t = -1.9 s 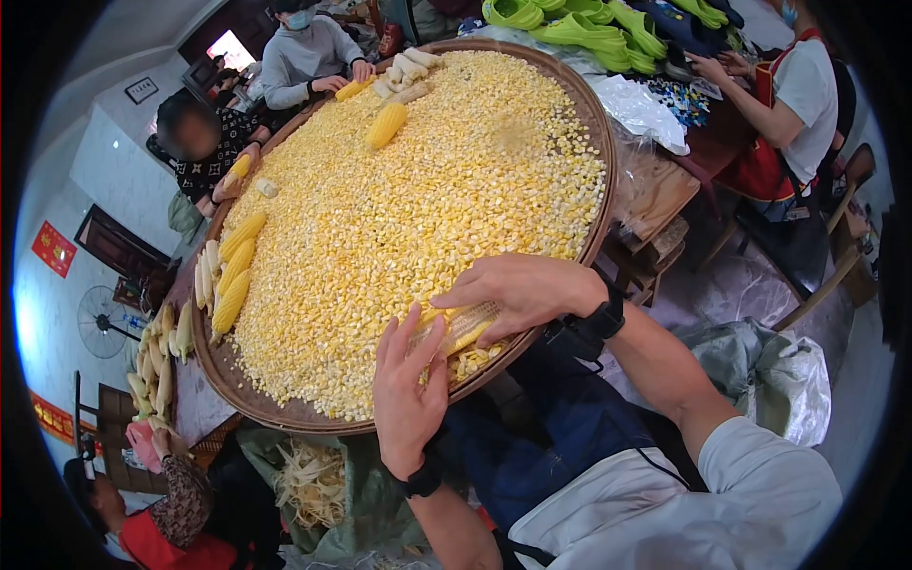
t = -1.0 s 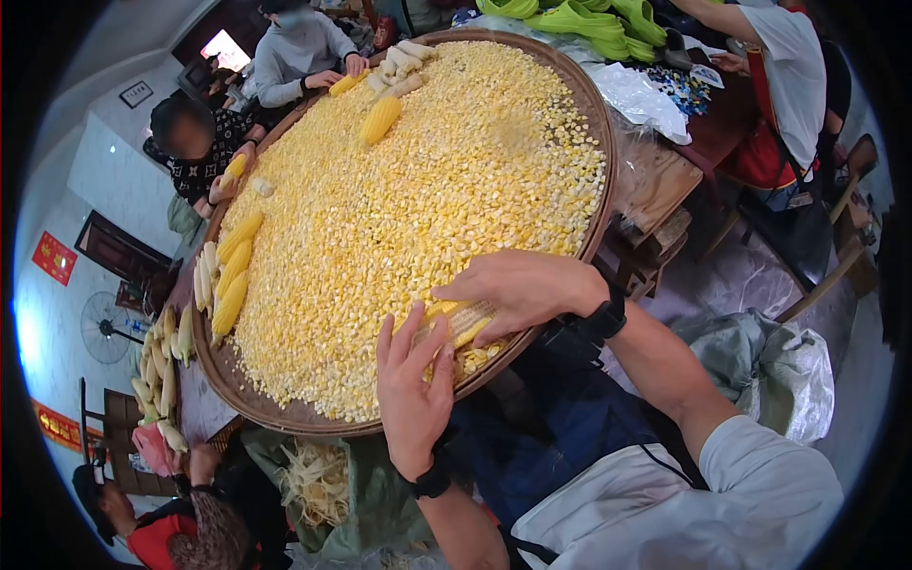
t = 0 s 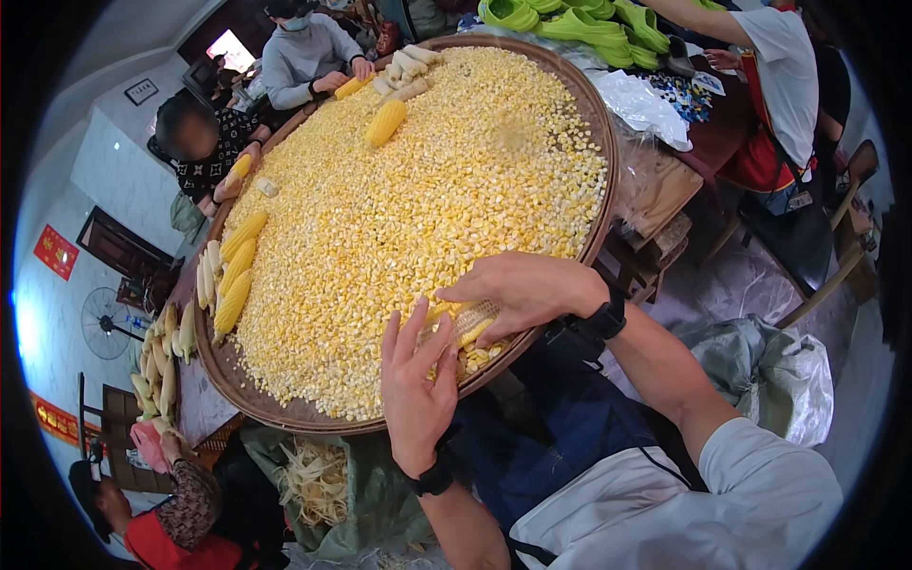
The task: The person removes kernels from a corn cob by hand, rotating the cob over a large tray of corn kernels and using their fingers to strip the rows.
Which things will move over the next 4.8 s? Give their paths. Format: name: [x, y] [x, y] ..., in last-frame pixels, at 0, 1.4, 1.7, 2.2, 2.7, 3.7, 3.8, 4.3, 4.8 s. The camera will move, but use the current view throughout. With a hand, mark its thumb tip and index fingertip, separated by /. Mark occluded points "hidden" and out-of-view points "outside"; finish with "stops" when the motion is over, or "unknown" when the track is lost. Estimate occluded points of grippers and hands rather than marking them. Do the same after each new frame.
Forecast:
left hand: [447, 351]/[447, 318] [453, 350]/[447, 300] [451, 353]/[453, 312] [454, 348]/[449, 303] [456, 355]/[454, 317] [459, 347]/[451, 304] [458, 347]/[452, 305] [453, 356]/[456, 318] [453, 354]/[461, 308]
right hand: [486, 340]/[442, 295] [483, 343]/[446, 298] [485, 343]/[447, 297] [482, 343]/[443, 292] [485, 343]/[446, 297] [481, 333]/[446, 284] [482, 331]/[459, 287] stops

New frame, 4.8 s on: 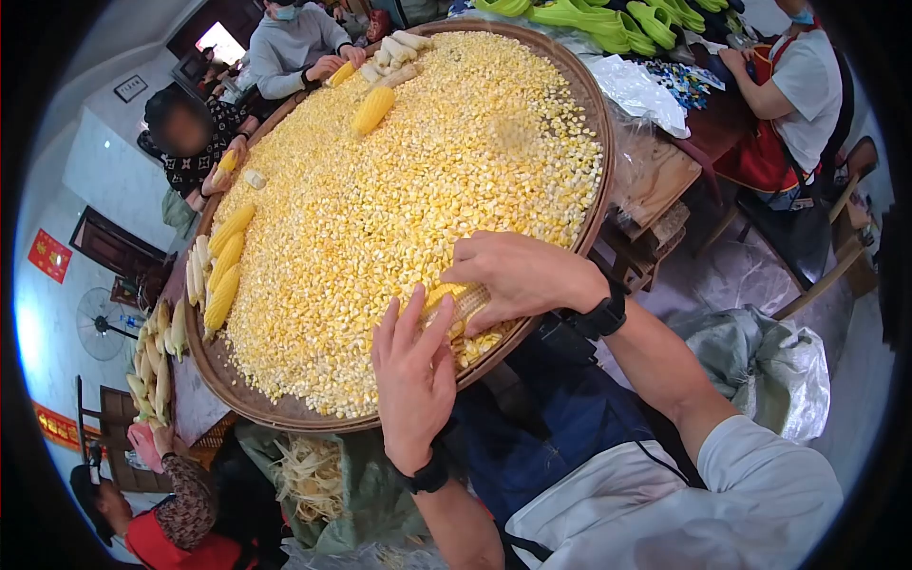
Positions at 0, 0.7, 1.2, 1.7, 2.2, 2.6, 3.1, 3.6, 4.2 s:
left hand: [442, 350]/[450, 302] [436, 349]/[443, 299] [443, 351]/[455, 302] [448, 338]/[445, 283] [444, 346]/[458, 297] [446, 351]/[466, 313] [447, 339]/[451, 286] [447, 348]/[460, 303] [447, 347]/[455, 295]

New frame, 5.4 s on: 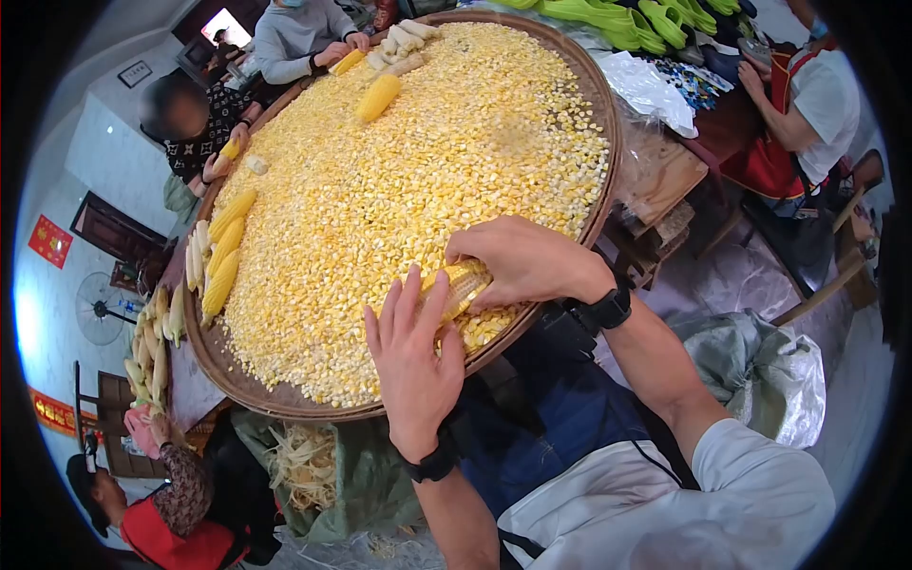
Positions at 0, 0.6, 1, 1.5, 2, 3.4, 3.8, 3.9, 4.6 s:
left hand: [447, 331]/[445, 279] [444, 339]/[451, 297] [446, 334]/[451, 287] [444, 338]/[456, 301] [449, 335]/[454, 285] [447, 336]/[441, 280] [448, 342]/[456, 292] [447, 342]/[457, 294] [447, 342]/[455, 285]
right hand: [477, 308]/[454, 260] [477, 320]/[459, 273] [477, 321]/[462, 277] [478, 322]/[464, 277] [476, 322]/[465, 279] [479, 309]/[447, 274] [483, 315]/[449, 275] [484, 315]/[452, 277] [486, 316]/[466, 284]

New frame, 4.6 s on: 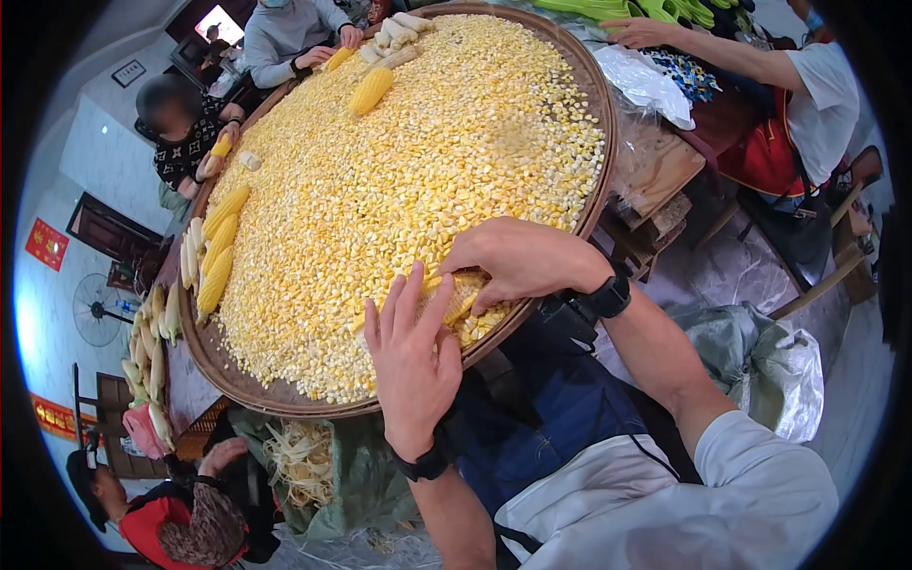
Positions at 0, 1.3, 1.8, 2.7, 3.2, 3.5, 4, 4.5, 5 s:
left hand: [441, 337]/[448, 279] [443, 340]/[457, 283] [440, 337]/[460, 299] [444, 338]/[463, 286] [441, 336]/[456, 278] [450, 335]/[470, 277] [448, 334]/[464, 280] [448, 335]/[468, 279] [448, 334]/[471, 287]
right hand: [480, 310]/[459, 278] [478, 310]/[417, 245] [478, 311]/[417, 250] [481, 312]/[420, 248] [478, 312]/[418, 250] [480, 309]/[421, 248] [477, 309]/[413, 243] stops

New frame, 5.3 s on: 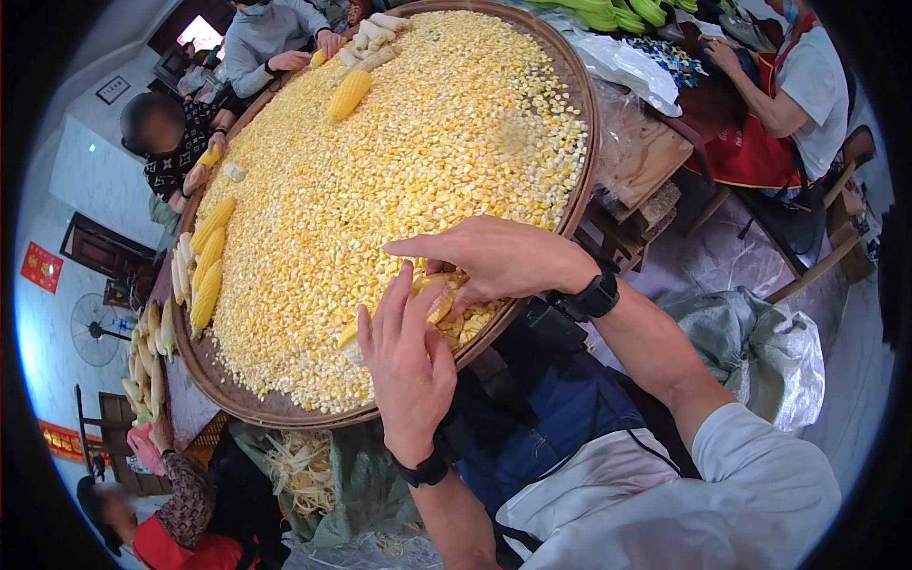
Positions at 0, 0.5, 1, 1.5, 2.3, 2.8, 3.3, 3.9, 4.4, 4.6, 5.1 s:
partly shelled yellow corn cob: [408, 312] [410, 306] [401, 321] [413, 304] [410, 292] stops
left hand: [431, 337]/[443, 282] [430, 329]/[408, 280] [370, 366]/[342, 341] [383, 335]/[354, 306] [386, 335]/[352, 310] [386, 336]/[357, 313] [386, 338]/[361, 325] [377, 331]/[350, 309] [379, 336]/[365, 326] [383, 336]/[359, 317] [382, 336]/[360, 315]
right hand: [460, 305]/[390, 248] [459, 307]/[408, 266] [456, 316]/[406, 277] [454, 319]/[394, 274] [446, 314]/[398, 264] [448, 311]/[404, 262] stops

